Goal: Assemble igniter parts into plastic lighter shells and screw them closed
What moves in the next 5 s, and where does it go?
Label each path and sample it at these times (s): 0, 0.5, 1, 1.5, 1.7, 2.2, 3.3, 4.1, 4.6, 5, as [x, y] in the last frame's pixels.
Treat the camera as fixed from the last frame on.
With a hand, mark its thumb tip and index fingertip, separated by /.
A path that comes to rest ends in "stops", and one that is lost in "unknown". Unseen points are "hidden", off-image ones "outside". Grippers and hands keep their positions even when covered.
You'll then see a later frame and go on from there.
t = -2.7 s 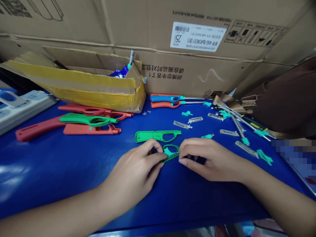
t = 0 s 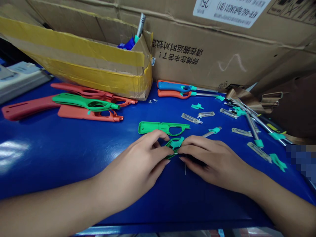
left hand: [166, 157]/[176, 157] [166, 156]/[172, 157] [165, 156]/[172, 154] [168, 156]/[173, 156] [168, 155]/[174, 153] [166, 155]/[170, 146] [162, 155]/[171, 142] stops
right hand: [186, 157]/[177, 154] [189, 159]/[180, 154] [190, 158]/[183, 156] [191, 147]/[182, 143] [186, 148]/[178, 142] [177, 142]/[176, 143] [183, 144]/[180, 146] [180, 144]/[181, 146] [181, 140]/[184, 142] [182, 138]/[184, 142]

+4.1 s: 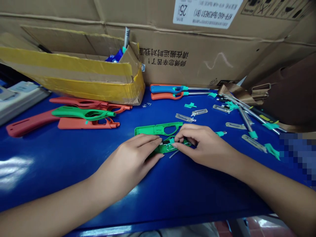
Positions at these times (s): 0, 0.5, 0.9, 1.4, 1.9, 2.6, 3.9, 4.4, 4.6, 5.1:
right hand: [175, 143]/[177, 146] [176, 139]/[179, 141] [176, 138]/[178, 141] [178, 135]/[179, 139] [177, 142]/[178, 143] [180, 143]/[179, 145] [178, 143]/[178, 147] [185, 144]/[180, 149] [185, 144]/[179, 148] [185, 154]/[176, 151]

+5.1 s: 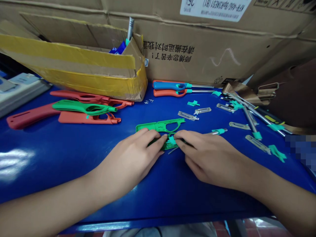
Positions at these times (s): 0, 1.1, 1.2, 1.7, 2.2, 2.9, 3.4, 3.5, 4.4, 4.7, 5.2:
green lighter body with metal nozzle: [169, 144] [171, 144] [174, 144] [180, 145] [174, 145] stops
teal plastic trigger: [171, 140] [172, 139] [175, 142] [179, 143] [177, 142] [175, 140] stops
clear plastic gas tank: [203, 111] [203, 111] [203, 111] [206, 111] [162, 132] [158, 141] [158, 141] [158, 142] stops
left hand: [162, 151]/[168, 141] [159, 153]/[173, 143] [159, 152]/[173, 142] [167, 151]/[180, 134] [165, 141]/[170, 132] [167, 146]/[169, 141] [168, 146]/[171, 143] [168, 146]/[171, 144] [170, 148]/[170, 148] [170, 147]/[170, 148] [170, 145]/[172, 146]
right hand: [187, 152]/[178, 150] [179, 152]/[176, 150] [183, 139]/[181, 138] [203, 113]/[202, 112] [180, 151]/[175, 142] [178, 143]/[178, 145] [179, 145]/[179, 146] [179, 144]/[179, 147] [178, 144]/[178, 148] [178, 141]/[177, 146] [177, 142]/[175, 147]

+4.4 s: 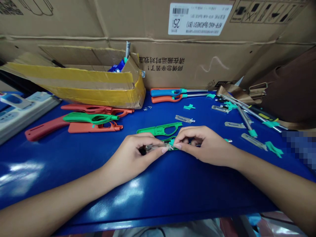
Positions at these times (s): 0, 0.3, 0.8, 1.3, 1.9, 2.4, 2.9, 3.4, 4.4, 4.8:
left hand: [168, 149]/[168, 150] [167, 148]/[168, 150] [167, 146]/[170, 147] [168, 148]/[170, 152] [169, 146]/[171, 149] [168, 146]/[169, 151] [168, 148]/[169, 155] [169, 150]/[170, 154] [162, 148]/[166, 146] [159, 151]/[160, 149]
right hand: [175, 145]/[176, 149] [175, 143]/[175, 147] [174, 144]/[173, 148] [174, 146]/[173, 151] [173, 145]/[172, 149] [175, 147]/[171, 149] [178, 147]/[172, 153] [178, 151]/[173, 151] [176, 150]/[167, 144] [175, 156]/[167, 145]

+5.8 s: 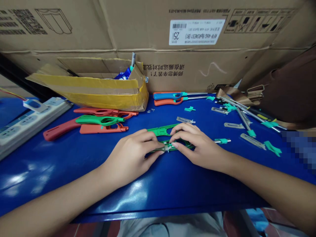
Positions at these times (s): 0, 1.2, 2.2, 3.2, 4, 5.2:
green lighter shell cover half: [161, 130] [161, 130] [161, 130] [162, 131] [164, 128] [168, 144]
left hand: [161, 151]/[165, 149] [157, 147]/[161, 146] [160, 148]/[162, 145] [152, 135]/[155, 132] [154, 130]/[153, 128] [159, 151]/[165, 145]
right hand: [174, 143]/[171, 144] [177, 158]/[164, 146] [182, 147]/[169, 136] [187, 129]/[179, 130] [188, 145]/[180, 125] [177, 151]/[173, 140]

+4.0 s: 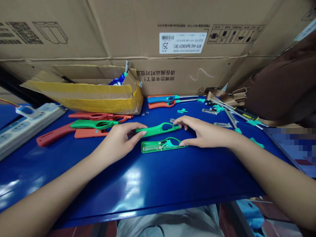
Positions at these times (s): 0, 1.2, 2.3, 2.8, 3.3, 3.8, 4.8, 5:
green lighter body with metal nozzle: [164, 145] [163, 147] [163, 139] [164, 142] [163, 147] [164, 145] [166, 151] [168, 150]
green lighter shell cover half: [157, 130] [161, 144] [161, 136] [162, 140] [162, 144] [162, 143] [165, 151] [166, 149]
teal plastic trigger: [168, 143] [169, 142] hidden hidden hidden [169, 140] [173, 147] [173, 148]
left hand: [148, 132]/[147, 130] [153, 151]/[159, 146] [152, 144]/[155, 142] [159, 141]/[164, 141] [158, 147]/[158, 151] [153, 134]/[153, 145] [157, 164]/[160, 149] [155, 157]/[161, 149]
right hand: [180, 145]/[173, 126] [170, 151]/[167, 140] [174, 141]/[170, 137] [172, 148]/[164, 138] [172, 147]/[170, 145] [177, 137]/[181, 139] [230, 123]/[232, 120] [230, 117]/[234, 116]

